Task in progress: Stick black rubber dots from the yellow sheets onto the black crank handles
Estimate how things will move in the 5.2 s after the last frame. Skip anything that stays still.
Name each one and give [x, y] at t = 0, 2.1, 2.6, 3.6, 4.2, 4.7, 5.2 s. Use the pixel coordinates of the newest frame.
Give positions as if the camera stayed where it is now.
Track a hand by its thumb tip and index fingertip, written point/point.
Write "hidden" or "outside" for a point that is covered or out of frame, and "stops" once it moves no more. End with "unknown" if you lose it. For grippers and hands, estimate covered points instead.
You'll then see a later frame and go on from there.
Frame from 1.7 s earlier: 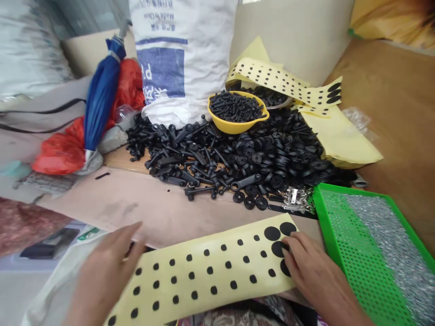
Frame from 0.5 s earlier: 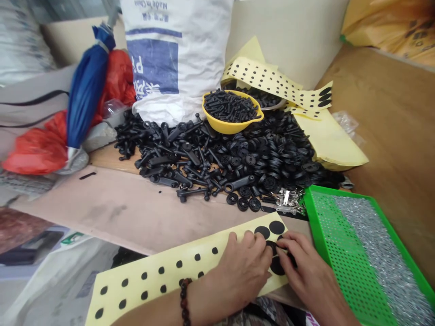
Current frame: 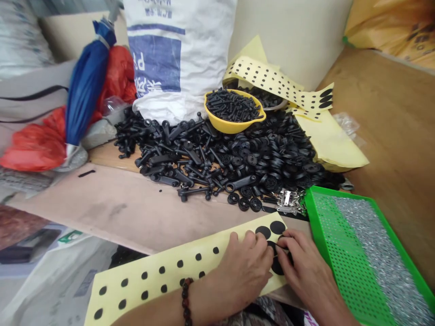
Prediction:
long yellow sheet with black dots: [189, 278] [200, 273] stops
black crank handle: hidden [213, 213] [255, 241] [256, 245] [254, 246] [255, 245] [252, 239]
black rubber dot: [272, 247] hidden [269, 242] [268, 244] [266, 245] [264, 244] [259, 241]
left hand: [273, 269]/[267, 254] [217, 222]/[219, 208] [256, 239]/[264, 235] [261, 237]/[270, 238] [259, 239]/[267, 238] [263, 239]/[264, 237] [262, 238]/[259, 235]

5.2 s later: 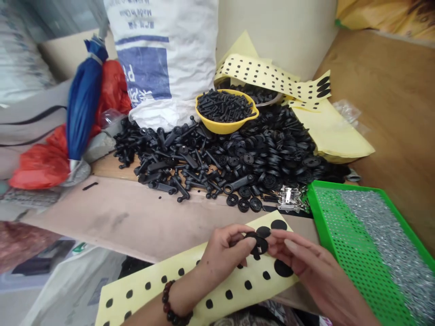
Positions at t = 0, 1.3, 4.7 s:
black crank handle: [250, 243] [105, 272] hidden
black rubber dot: [283, 267] [283, 267] [267, 247]
left hand: [260, 241]/[258, 237] [104, 271]/[105, 256] [232, 247]/[243, 240]
right hand: [285, 240]/[271, 236] [289, 270]/[284, 262] [278, 245]/[279, 256]

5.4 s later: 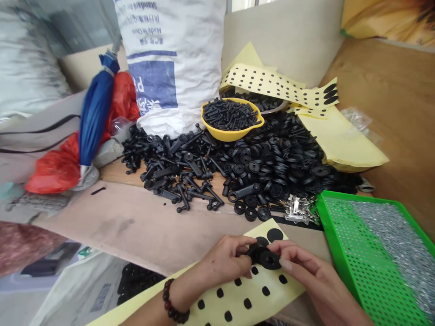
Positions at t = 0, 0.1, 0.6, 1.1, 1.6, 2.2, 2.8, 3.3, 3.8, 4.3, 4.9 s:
black crank handle: [257, 255] [257, 256] [256, 261] [255, 264] [255, 264] [254, 266] [256, 268] [257, 263] [258, 266] [257, 269] [262, 297]
left hand: [249, 267]/[264, 251] [249, 266]/[264, 251] [260, 254]/[269, 255] [261, 253]/[269, 251] [258, 254]/[271, 256] [259, 254]/[270, 252] [264, 260]/[270, 253] [267, 264]/[271, 267] [268, 265]/[271, 261] [268, 262]/[265, 252] [282, 276]/[274, 256]
right hand: [278, 258]/[285, 273] [277, 258]/[284, 273] [277, 259]/[286, 273] [277, 259]/[284, 273] [280, 260]/[286, 274] [279, 261]/[284, 274] [279, 262]/[284, 275] [277, 263]/[281, 275] [283, 263]/[273, 265] [289, 259]/[274, 255] [278, 256]/[263, 260]

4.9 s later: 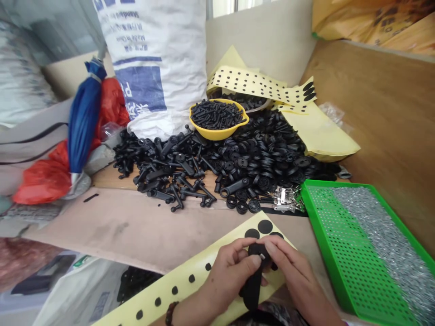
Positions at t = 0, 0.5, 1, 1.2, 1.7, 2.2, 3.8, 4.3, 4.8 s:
long yellow sheet with black dots: [192, 288] [192, 288] [192, 291] [182, 298] [182, 291] [177, 294] [192, 275] stops
black rubber dot: [252, 235] [252, 235] [252, 235] [252, 235] [253, 237] [252, 238] hidden [251, 250] [266, 243]
left hand: [268, 260]/[263, 244] [260, 260]/[255, 250] [137, 260]/[135, 243] [231, 266]/[241, 253] [249, 251]/[249, 244] [249, 253]/[250, 245] [218, 197]/[210, 194] [209, 206]/[213, 200] [214, 205]/[216, 193]
right hand: [265, 243]/[253, 249] [265, 255]/[250, 253] [259, 239]/[254, 236] [258, 241]/[254, 237] [261, 236]/[256, 234] [258, 238]/[256, 242] unknown

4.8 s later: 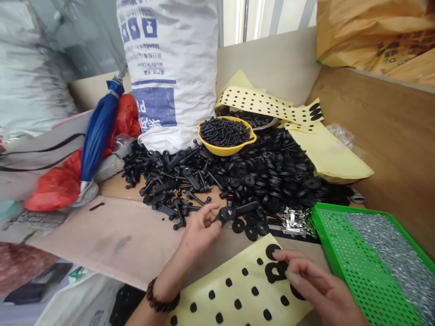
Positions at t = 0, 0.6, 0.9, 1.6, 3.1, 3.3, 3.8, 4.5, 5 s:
black crank handle: [218, 217] [257, 275] [253, 284] [253, 286] [254, 288] [254, 288] [255, 287] [260, 280] [258, 279]
black rubber dot: [277, 271] [273, 271] [272, 274] [272, 276] stops
left hand: [221, 223]/[223, 210] [268, 278]/[274, 265] [259, 273]/[276, 270] [260, 271]/[279, 275] [264, 273]/[279, 270] [264, 272]/[280, 273] [265, 273]/[278, 277] [266, 277]/[271, 273] [267, 274]/[271, 274]
right hand: [285, 271]/[288, 282] [284, 270]/[291, 288] [281, 272]/[290, 287] [280, 275]/[288, 289] [278, 274]/[288, 290] [279, 274]/[287, 289] [278, 274]/[285, 289] [279, 278]/[285, 290] [275, 274]/[280, 284]

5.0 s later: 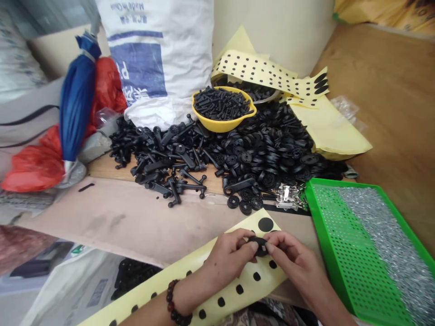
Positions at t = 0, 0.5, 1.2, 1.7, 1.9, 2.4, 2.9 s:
long yellow sheet with black dots: [190, 283] [190, 283] [191, 289] [176, 298] [174, 296] [167, 300] outside
black crank handle: [249, 248] [249, 262] [144, 277] hidden hidden hidden hidden
black rubber dot: [266, 224] [266, 224] [266, 224] [254, 240] [258, 239] [256, 240] [256, 249]
left hand: [257, 244]/[261, 243] [259, 253]/[261, 247] [147, 281]/[159, 263] [244, 259]/[251, 254] [251, 256]/[254, 250] [252, 257]/[253, 247] [253, 267]/[252, 259]
right hand: [265, 243]/[269, 251] [267, 244]/[261, 249] [266, 247]/[255, 245] [263, 237]/[258, 237] stops

